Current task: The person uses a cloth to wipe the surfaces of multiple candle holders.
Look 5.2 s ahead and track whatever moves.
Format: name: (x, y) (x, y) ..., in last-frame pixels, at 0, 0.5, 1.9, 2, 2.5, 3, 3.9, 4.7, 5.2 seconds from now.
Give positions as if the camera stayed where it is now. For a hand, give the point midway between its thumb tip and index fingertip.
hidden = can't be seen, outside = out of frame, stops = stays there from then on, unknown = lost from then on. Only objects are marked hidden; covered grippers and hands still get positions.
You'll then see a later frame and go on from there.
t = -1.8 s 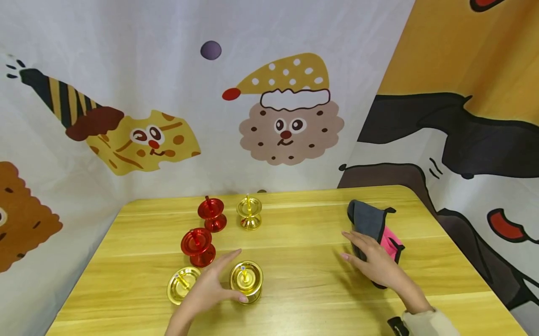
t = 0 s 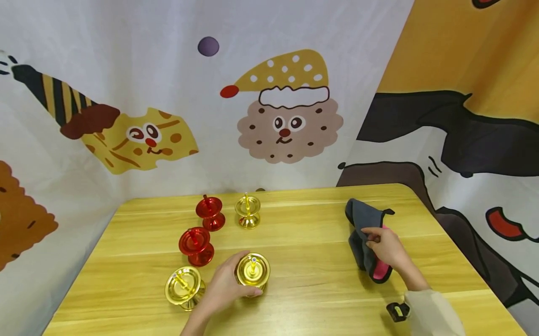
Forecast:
gold candle holder: (253, 273) (274, 265) (292, 270) (292, 269) (291, 266) (290, 268) (291, 262) (288, 266) (284, 262)
gray and pink cloth: (369, 239) (342, 246) (318, 254) (318, 253) (317, 251) (315, 252) (322, 254) (309, 251) (320, 256)
left hand: (257, 271) (279, 262) (302, 265) (301, 263) (301, 260) (301, 262) (296, 255) (293, 258) (287, 257)
right hand: (366, 238) (343, 235) (304, 262) (304, 261) (303, 256) (305, 256) (312, 238) (297, 257) (314, 238)

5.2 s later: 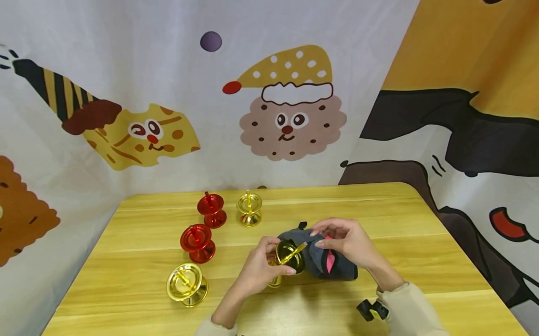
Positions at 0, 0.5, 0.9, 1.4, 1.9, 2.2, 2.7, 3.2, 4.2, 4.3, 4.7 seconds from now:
gold candle holder: (286, 260) (289, 257) (290, 258) (290, 255) (287, 253) (288, 254) (291, 253) (289, 248) (292, 251) (294, 257) (291, 250)
gray and pink cloth: (323, 255) (312, 252) (313, 250) (310, 248) (309, 247) (310, 247) (312, 250) stops
right hand: (316, 237) (301, 244) (301, 255) (301, 252) (299, 251) (300, 251) (299, 246) stops

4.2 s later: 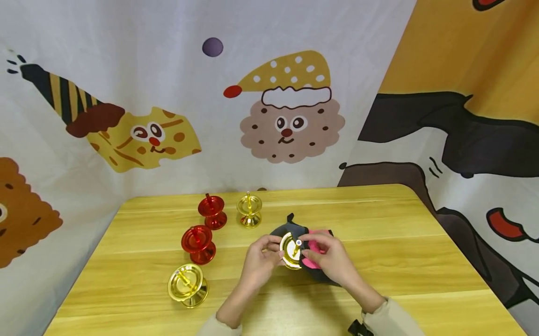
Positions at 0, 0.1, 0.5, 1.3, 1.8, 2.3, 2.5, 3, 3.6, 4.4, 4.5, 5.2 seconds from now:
gold candle holder: (291, 251) (294, 257) (291, 250) (287, 256) (287, 253) (288, 252) (287, 247) (280, 242) (292, 242) stops
gray and pink cloth: (312, 251) (314, 251) (314, 251) (313, 252) (312, 251) (312, 253) (313, 254) (319, 255) stops
left hand: (286, 248) (287, 247) (287, 246) (282, 248) (281, 248) (282, 248) (279, 245) (268, 237) (291, 244) (292, 251) stops
right hand: (302, 248) (301, 250) (302, 246) (298, 253) (298, 250) (299, 248) (301, 243) (316, 247) (309, 243) stops

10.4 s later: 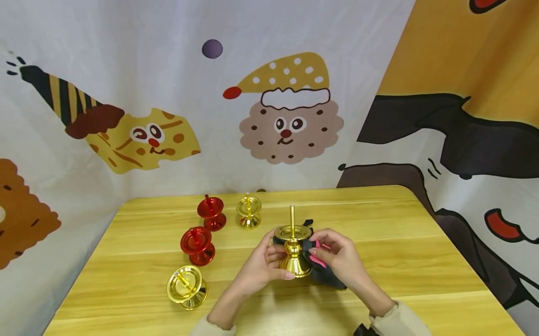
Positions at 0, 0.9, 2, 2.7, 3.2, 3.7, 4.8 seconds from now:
gold candle holder: (293, 246) (290, 250) (281, 254) (248, 276) (249, 278) stops
left hand: (288, 250) (289, 254) (278, 251) (248, 274) (247, 279) (243, 280) (235, 213)
right hand: (312, 247) (308, 252) (311, 254) (347, 238) stops

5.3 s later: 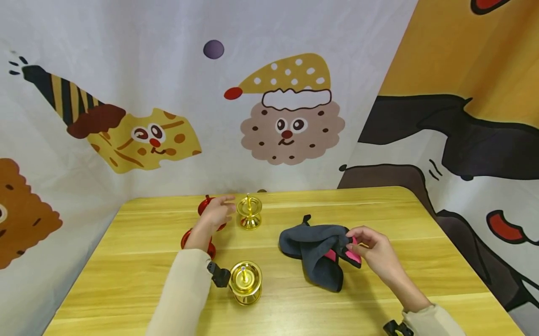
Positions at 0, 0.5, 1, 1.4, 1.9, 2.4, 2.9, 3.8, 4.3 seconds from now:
gold candle holder: (249, 212) (249, 212) (244, 214) (251, 198) (285, 217) (302, 233) (302, 235) (303, 239) (303, 239)
left hand: (236, 203) (237, 207) (239, 209) (244, 192) (280, 211) (298, 230) (298, 232) stops
right hand: (349, 244) (349, 244) (349, 245) (348, 244) (341, 231) (327, 225) (311, 236) stops

